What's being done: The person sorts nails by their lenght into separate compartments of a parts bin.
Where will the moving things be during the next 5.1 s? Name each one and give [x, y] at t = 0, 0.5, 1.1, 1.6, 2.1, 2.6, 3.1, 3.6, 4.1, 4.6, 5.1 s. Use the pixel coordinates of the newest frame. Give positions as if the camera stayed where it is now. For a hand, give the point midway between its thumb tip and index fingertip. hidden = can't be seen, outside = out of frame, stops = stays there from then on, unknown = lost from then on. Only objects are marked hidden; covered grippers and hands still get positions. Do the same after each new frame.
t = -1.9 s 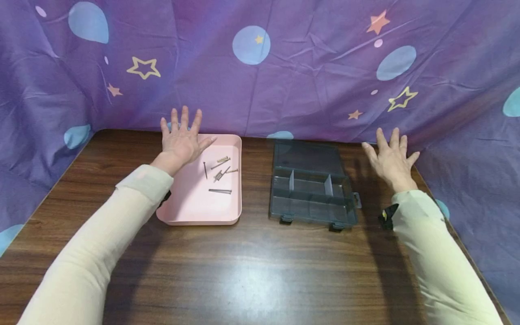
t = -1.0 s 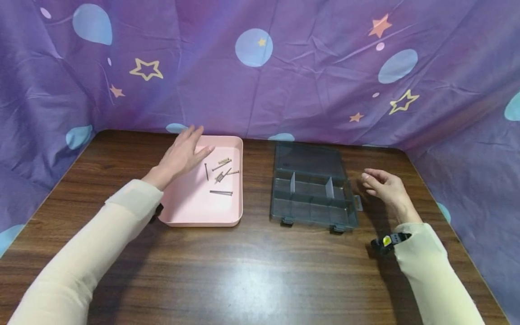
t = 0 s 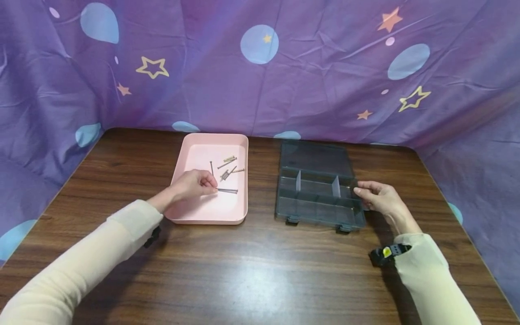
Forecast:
long silver nail: [227, 191] [227, 191] [227, 191] [227, 191] [227, 191] [226, 190] [224, 182] [239, 168] [271, 164] [297, 170] [312, 177]
left hand: [223, 189] [224, 191] [224, 190] [223, 190] [223, 191] [221, 189] [221, 183] [237, 172] [268, 168] [294, 172] [309, 177]

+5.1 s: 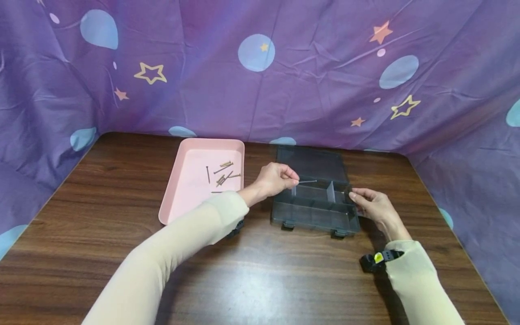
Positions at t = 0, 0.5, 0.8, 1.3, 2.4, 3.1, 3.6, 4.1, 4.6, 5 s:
long silver nail: [307, 181] [315, 187] [317, 192] [306, 198] stops
left hand: [304, 181] [311, 185] [313, 186] [312, 186] [284, 176] [252, 175] [238, 179] [230, 183] [225, 186] [224, 188]

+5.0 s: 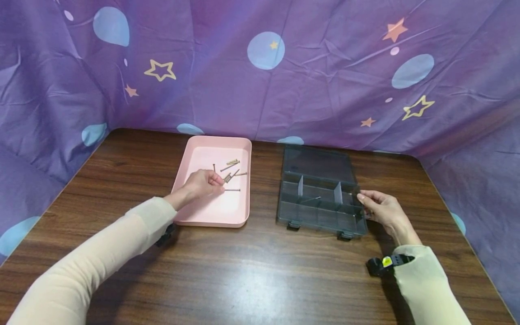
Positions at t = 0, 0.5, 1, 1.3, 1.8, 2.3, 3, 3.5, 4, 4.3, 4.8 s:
long silver nail: [230, 190] [230, 190] [230, 190] [231, 189] [230, 188] [231, 186] [233, 179] [239, 174] [256, 171] [268, 172] [280, 172]
left hand: [231, 187] [230, 189] [230, 189] [230, 190] [228, 190] [230, 188] [231, 185] [239, 180] [255, 177] [266, 176] [279, 176]

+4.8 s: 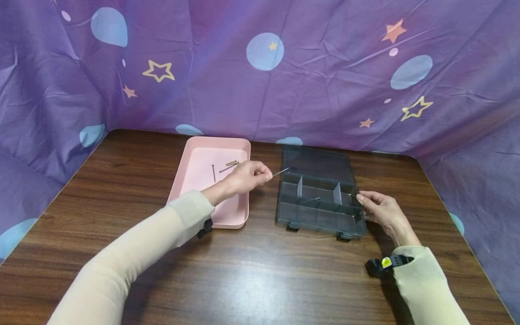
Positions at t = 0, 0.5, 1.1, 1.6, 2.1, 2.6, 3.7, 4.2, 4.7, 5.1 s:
long silver nail: [279, 172] [294, 173] [310, 176] [317, 180] [323, 184] [326, 186] [313, 195] stops
left hand: [278, 177] [291, 176] [307, 179] [314, 182] [319, 186] [323, 187] [322, 187] [311, 183] [293, 175] [271, 170]

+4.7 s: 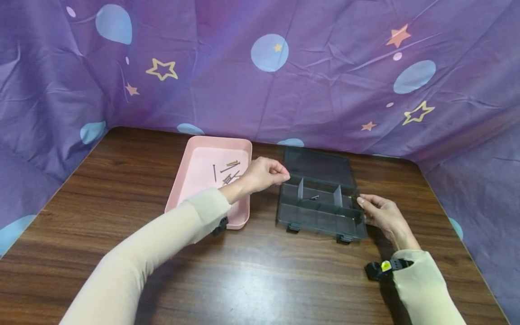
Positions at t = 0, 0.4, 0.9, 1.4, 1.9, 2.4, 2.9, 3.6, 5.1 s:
left hand: [294, 177] [273, 171] [247, 169] [231, 172] [223, 176] [223, 178] [223, 180] [221, 180] [219, 180]

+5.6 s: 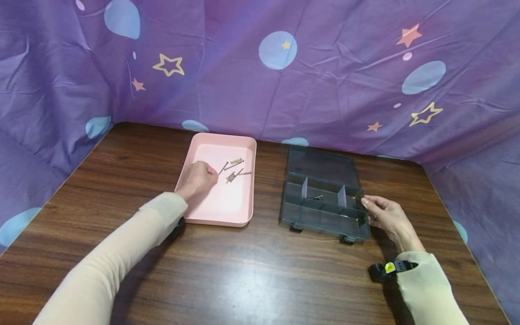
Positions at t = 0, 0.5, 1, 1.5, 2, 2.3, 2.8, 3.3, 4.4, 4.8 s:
long silver nail: [223, 169] [222, 168] [220, 166] [221, 165] [226, 164] [229, 163] [238, 160] [259, 162] [318, 177] [327, 180]
left hand: [223, 178] [222, 180] [219, 178] [221, 178] [225, 175] [230, 172] [239, 170] [258, 171] [313, 183] [321, 185]

